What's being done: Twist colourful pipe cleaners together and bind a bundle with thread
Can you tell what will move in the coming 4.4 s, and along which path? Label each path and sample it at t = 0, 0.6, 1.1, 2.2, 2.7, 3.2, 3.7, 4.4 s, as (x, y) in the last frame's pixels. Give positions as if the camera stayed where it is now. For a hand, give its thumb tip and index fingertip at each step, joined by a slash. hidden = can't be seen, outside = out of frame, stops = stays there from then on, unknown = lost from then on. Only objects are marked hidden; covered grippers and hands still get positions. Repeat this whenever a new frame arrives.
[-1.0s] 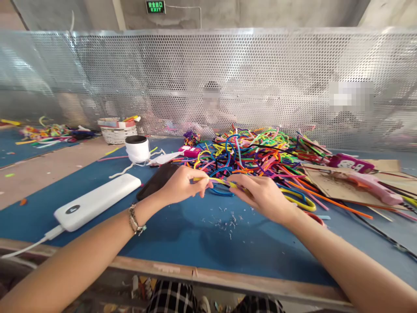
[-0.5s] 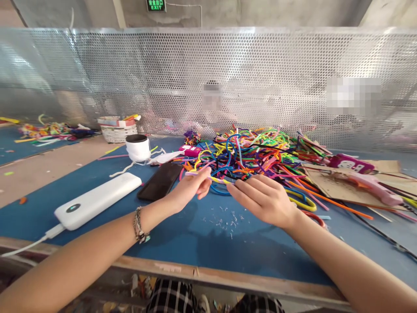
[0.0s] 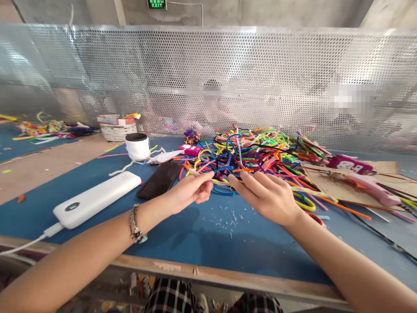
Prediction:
yellow and lilac twisted pipe cleaners: (225, 183) (231, 185) (228, 179) (251, 201) (239, 188) (237, 190) (227, 188) (228, 191)
left hand: (217, 172)/(206, 192) (219, 176)/(216, 196) (210, 170)/(204, 191) (224, 202)/(212, 201) (212, 169)/(221, 195) (219, 195)/(224, 222) (221, 191)/(227, 205) (215, 185)/(225, 182)
right hand: (240, 182)/(232, 180) (237, 186)/(239, 204) (241, 184)/(231, 182) (235, 189)/(243, 207) (247, 186)/(232, 181) (246, 185)/(236, 184) (237, 190)/(232, 190) (231, 189)/(232, 200)

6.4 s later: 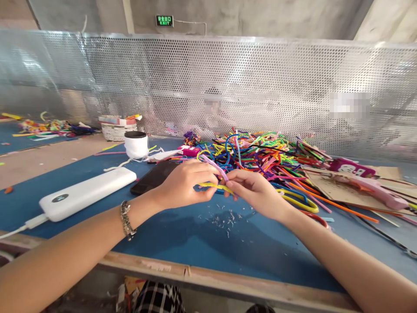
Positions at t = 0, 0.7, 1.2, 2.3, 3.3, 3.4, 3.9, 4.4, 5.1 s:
yellow and lilac twisted pipe cleaners: (225, 187) (234, 180) (240, 169) (260, 177) (253, 171) (253, 170) (248, 173) (245, 173) (240, 171)
left hand: (215, 185)/(215, 189) (213, 165)/(209, 175) (226, 186)/(218, 194) (207, 166)/(200, 170) (216, 174)/(214, 179) (215, 174)/(217, 173) (212, 175)/(214, 175) (210, 176)/(219, 172) (212, 187)/(226, 186)
right hand: (225, 186)/(222, 190) (223, 197)/(214, 198) (231, 180)/(216, 172) (236, 173)/(236, 168) (232, 170)/(229, 171) (233, 169)/(231, 171) (229, 173)/(229, 173) (230, 174)/(228, 175) (236, 168)/(235, 169)

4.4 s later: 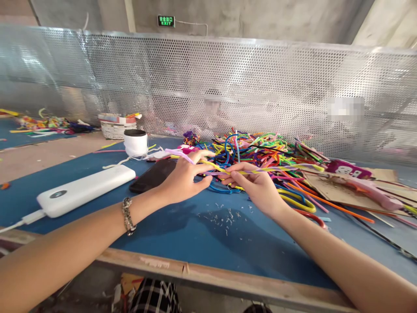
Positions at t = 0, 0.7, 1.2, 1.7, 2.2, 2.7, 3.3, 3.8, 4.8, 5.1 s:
yellow and lilac twisted pipe cleaners: (244, 171) (239, 169) (249, 163) (251, 171) (248, 182) (241, 173) (242, 177) (242, 179) (237, 181) (236, 183)
left hand: (209, 175)/(218, 171) (212, 185)/(225, 184) (211, 194)/(224, 193) (211, 169)/(216, 167) (219, 185)/(214, 185) (214, 176)/(212, 183) (215, 172)/(222, 166) (210, 167)/(212, 156) (206, 162)/(197, 159) (207, 163)/(200, 160)
right hand: (229, 172)/(227, 173) (236, 166)/(234, 167) (246, 158)/(248, 160) (237, 169)/(232, 171) (227, 182)/(220, 185) (230, 173)/(229, 179) (229, 174)/(233, 185) (225, 176)/(230, 185) (224, 180)/(229, 190) (223, 182)/(227, 191)

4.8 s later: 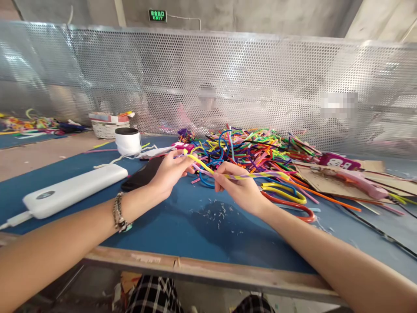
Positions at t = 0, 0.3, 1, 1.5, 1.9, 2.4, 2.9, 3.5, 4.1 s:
yellow and lilac twisted pipe cleaners: (228, 176) (228, 177) (227, 170) (228, 172) (230, 163) (229, 168) (229, 171) (227, 178) (223, 174)
left hand: (197, 157)/(188, 155) (198, 159)/(192, 155) (196, 157)/(198, 151) (192, 148)/(189, 152) (180, 143)/(173, 146) (199, 165)/(201, 143) (203, 171)/(204, 171) (207, 177)/(203, 178) (204, 177)/(208, 181)
right hand: (215, 174)/(219, 184) (214, 176)/(218, 185) (219, 170)/(222, 179) (219, 170)/(223, 179) (227, 164)/(230, 173) (222, 169)/(225, 176) (219, 171)/(222, 179) (214, 177)/(217, 185) (215, 176)/(218, 185)

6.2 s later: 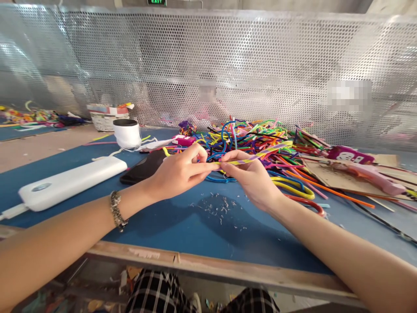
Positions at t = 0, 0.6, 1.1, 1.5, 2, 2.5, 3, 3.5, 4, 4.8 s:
yellow and lilac twisted pipe cleaners: (225, 163) (227, 164) (224, 160) (222, 159) (214, 160) (216, 158) (217, 158) (212, 153) (214, 160) (213, 167)
left hand: (208, 169)/(216, 168) (200, 165)/(195, 171) (209, 177)/(204, 186) (209, 179)/(197, 189) (198, 158)/(197, 168) (201, 151)/(199, 168) (208, 171)/(205, 183) (198, 149)/(195, 163) (197, 146)/(190, 159) (207, 184)/(202, 200)
right hand: (221, 163)/(224, 162) (227, 167)/(227, 160) (232, 155)/(235, 153) (227, 156)/(226, 155) (228, 162)/(228, 166) (227, 157)/(231, 154) (237, 152)/(234, 151) (226, 162)/(222, 161) (227, 162)/(228, 160) (234, 150)/(233, 152)

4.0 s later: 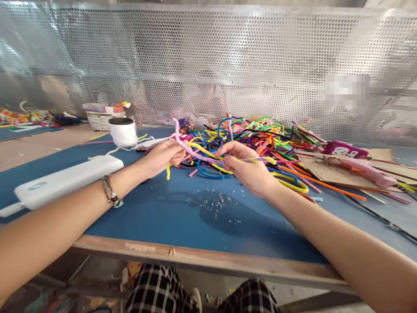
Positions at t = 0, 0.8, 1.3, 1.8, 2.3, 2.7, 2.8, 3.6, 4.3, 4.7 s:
yellow and lilac twisted pipe cleaners: (208, 156) (208, 163) (197, 146) (202, 159) (207, 148) (205, 142) (205, 142) (202, 164) (190, 148) (192, 155)
left hand: (192, 142)/(185, 156) (201, 180)/(197, 196) (197, 156)/(195, 170) (193, 148)/(194, 159) (186, 137)/(186, 155) (170, 126)/(174, 140) (172, 128)/(174, 142) (204, 165)/(208, 159) (201, 156)/(205, 161) (202, 155)/(205, 172)
right hand: (220, 158)/(222, 155) (228, 146)/(228, 148) (231, 145)/(234, 144) (224, 151)/(225, 156) (236, 153)/(236, 147) (230, 154)/(226, 152) (233, 149)/(229, 147) (227, 148)/(230, 150) (228, 149)/(221, 159) (222, 148)/(224, 176)

